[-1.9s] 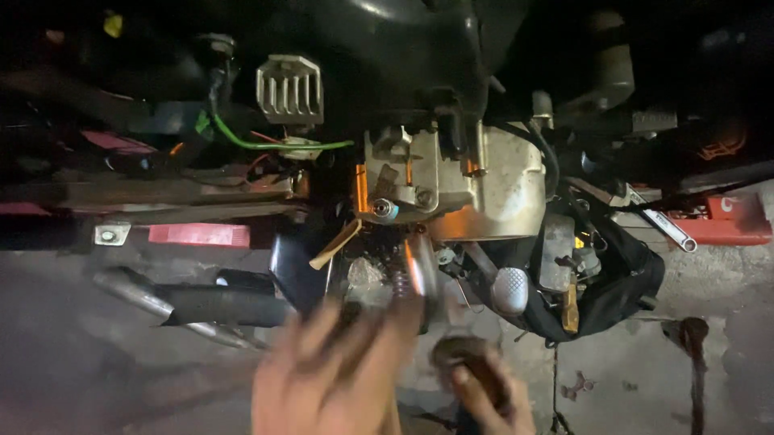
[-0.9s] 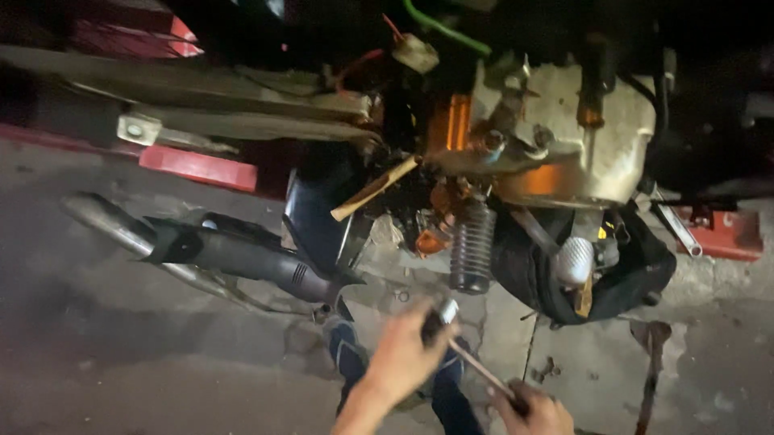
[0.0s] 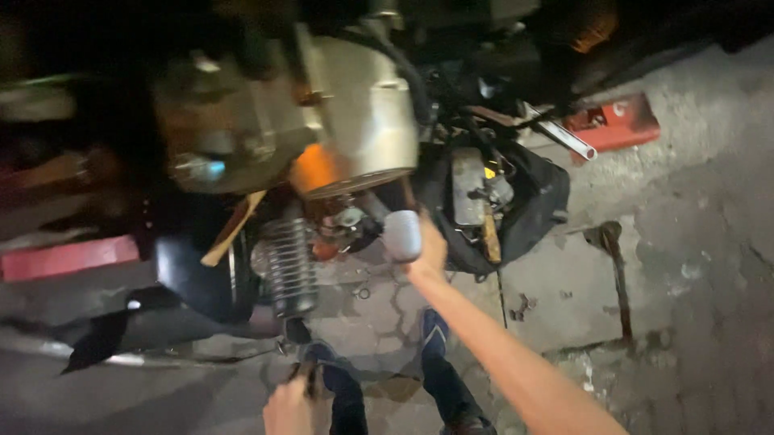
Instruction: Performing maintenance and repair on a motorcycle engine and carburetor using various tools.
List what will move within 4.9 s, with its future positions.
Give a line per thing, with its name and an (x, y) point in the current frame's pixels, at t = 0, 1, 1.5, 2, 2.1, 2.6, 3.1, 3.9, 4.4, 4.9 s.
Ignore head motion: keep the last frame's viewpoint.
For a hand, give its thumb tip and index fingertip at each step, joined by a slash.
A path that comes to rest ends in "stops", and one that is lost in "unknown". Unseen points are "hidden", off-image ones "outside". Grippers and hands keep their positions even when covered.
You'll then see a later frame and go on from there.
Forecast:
right hand: (412, 222)/(414, 216) (423, 134)/(427, 123) (428, 146)/(429, 114) (426, 143)/(431, 137) (426, 140)/(431, 134) (462, 148)/(464, 143) (485, 236)/(481, 236) (192, 233)/(183, 233) (183, 244)/(175, 262) (198, 259)/(190, 255)

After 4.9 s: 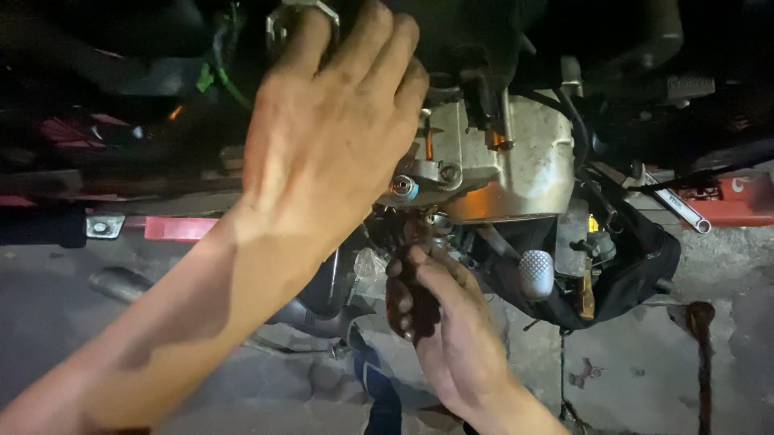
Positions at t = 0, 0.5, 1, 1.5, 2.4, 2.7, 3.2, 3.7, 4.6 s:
small metal spanner: hidden hidden hidden hidden (490, 320) (492, 284) (421, 316) (440, 349) (496, 294)
black fabric tool bag: (580, 259) (580, 259) (580, 259) (580, 259) (580, 259) (580, 259) (579, 242) (572, 247) (591, 253)
left hand: (395, 115)/(404, 56) (391, 133)/(390, 81) (382, 112)/(376, 72) (401, 129)/(395, 74) (491, 328)/(479, 311) (499, 292)/(491, 284) (431, 315)/(424, 311) (444, 354)/(444, 344) (514, 302)/(509, 304)
right hand: (423, 262)/(409, 257) (418, 282)/(406, 277) (422, 275)/(405, 283) (424, 282)/(408, 289) (519, 301)/(506, 303) (550, 228)/(551, 237) (526, 235)/(536, 230) (653, 230)/(646, 215) (592, 194)/(588, 166)

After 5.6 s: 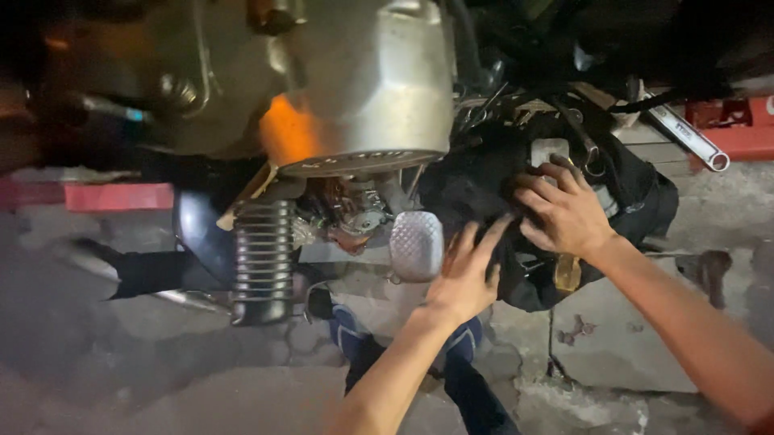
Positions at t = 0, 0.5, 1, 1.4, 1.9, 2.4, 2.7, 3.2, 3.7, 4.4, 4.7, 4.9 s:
black fabric tool bag: (547, 217) (545, 213) (498, 197) (476, 221) (491, 201) (537, 213) (522, 214) (560, 233) stops
left hand: (490, 267)/(499, 217) (341, 295)/(333, 282) (307, 283)/(295, 264) (297, 273)/(287, 249) (317, 262)/(294, 219) (337, 215)/(322, 182) (347, 208)/(337, 180) (312, 211)/(318, 189) (273, 259)/(251, 230) outside unknown
right hand: (519, 223)/(514, 192) (452, 204)/(455, 182) (306, 216)/(319, 186) (313, 221)/(323, 197) (337, 220)/(346, 203) (370, 208)/(382, 198) (358, 222)/(372, 198) (324, 277)/(326, 258) (316, 298)/(320, 281) outside/(7, 175) outside unknown

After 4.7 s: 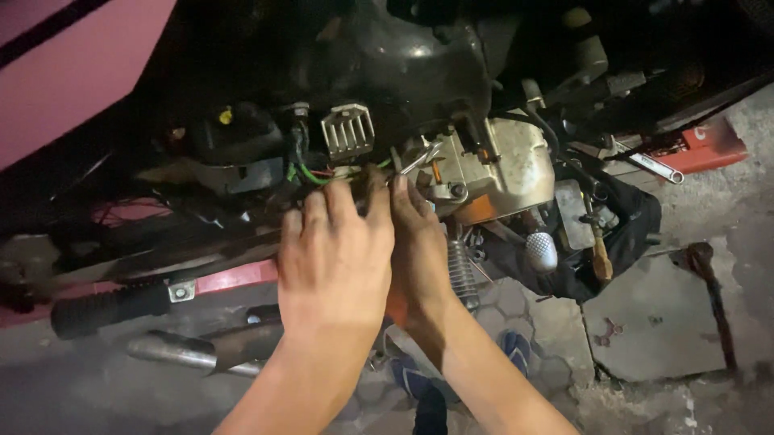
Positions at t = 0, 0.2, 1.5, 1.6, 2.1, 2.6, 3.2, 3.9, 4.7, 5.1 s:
silver combination spanner: (414, 162) (425, 147) (439, 150) (434, 147) (446, 138) (436, 142) (429, 155) hidden hidden hidden
left hand: (362, 232)/(364, 169) (388, 198)/(392, 142) (410, 212)/(408, 185) (403, 204)/(395, 165) (417, 171)/(424, 128) (412, 176)/(411, 145) (389, 200)/(403, 158) (409, 167)/(414, 125) (432, 129)/(422, 120) (440, 141)/(445, 131)
right hand: (401, 185)/(379, 178) (420, 162)/(390, 148) (451, 241)/(439, 225) (453, 241)/(442, 230) (437, 245)/(427, 241) (423, 255)/(415, 247) (407, 270)/(399, 253) (405, 262)/(396, 257) (446, 144)/(452, 108) (454, 158)/(468, 123)

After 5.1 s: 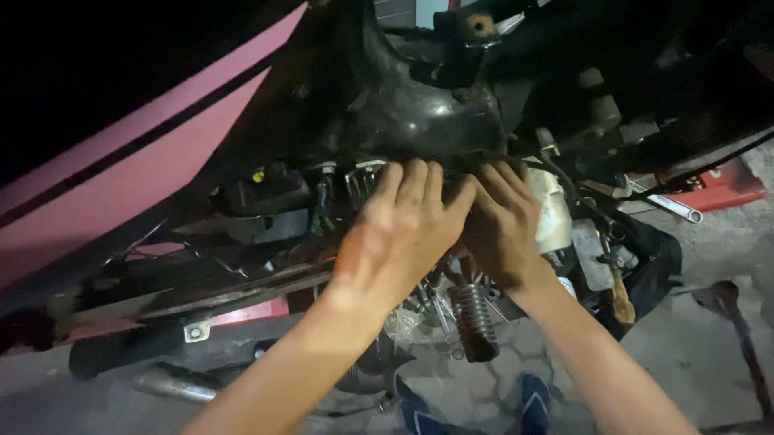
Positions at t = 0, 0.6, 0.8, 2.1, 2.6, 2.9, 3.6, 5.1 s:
silver combination spanner: hidden hidden (407, 212) hidden hidden hidden hidden (446, 210)
left hand: (439, 201)/(443, 191) (418, 235)/(419, 209) (394, 234)/(382, 227) (368, 236)/(308, 257) (364, 244)/(314, 245) (365, 241)/(311, 252) (366, 246)/(321, 240) (362, 251)/(345, 231)
right hand: (453, 212)/(465, 181) (455, 201)/(467, 178) (455, 208)/(454, 184) (391, 257)/(378, 221) (387, 247)/(376, 213) (392, 256)/(377, 219) (426, 237)/(419, 224) (407, 203)/(405, 202)

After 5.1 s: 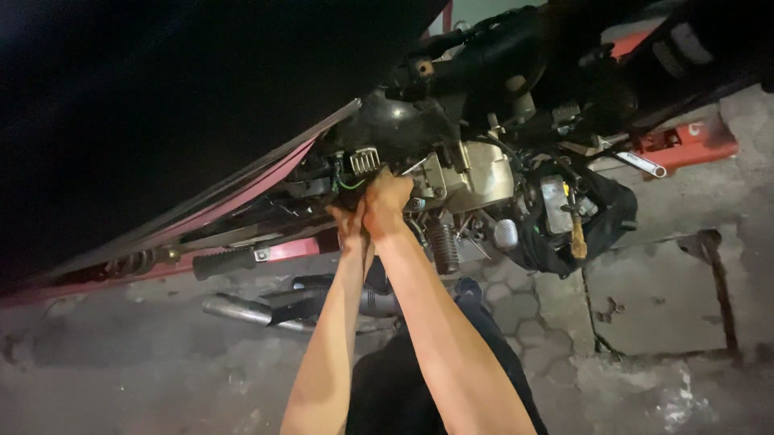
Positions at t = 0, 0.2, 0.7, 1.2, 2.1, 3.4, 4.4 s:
silver combination spanner: (409, 169) (412, 174) (402, 163) (405, 167) (385, 180) hidden (409, 152)
left hand: (355, 199)/(346, 186) (354, 197)/(339, 183) (358, 187)/(328, 177) (363, 204)/(339, 190) (349, 210)/(345, 194) (391, 197)/(394, 180) (391, 183)/(395, 154)
right hand: (381, 164)/(381, 164) (382, 169)/(383, 171) (381, 172)/(383, 164) (382, 170)/(387, 165) (363, 192)/(356, 195) (450, 209)/(446, 196) (413, 225)/(412, 202)

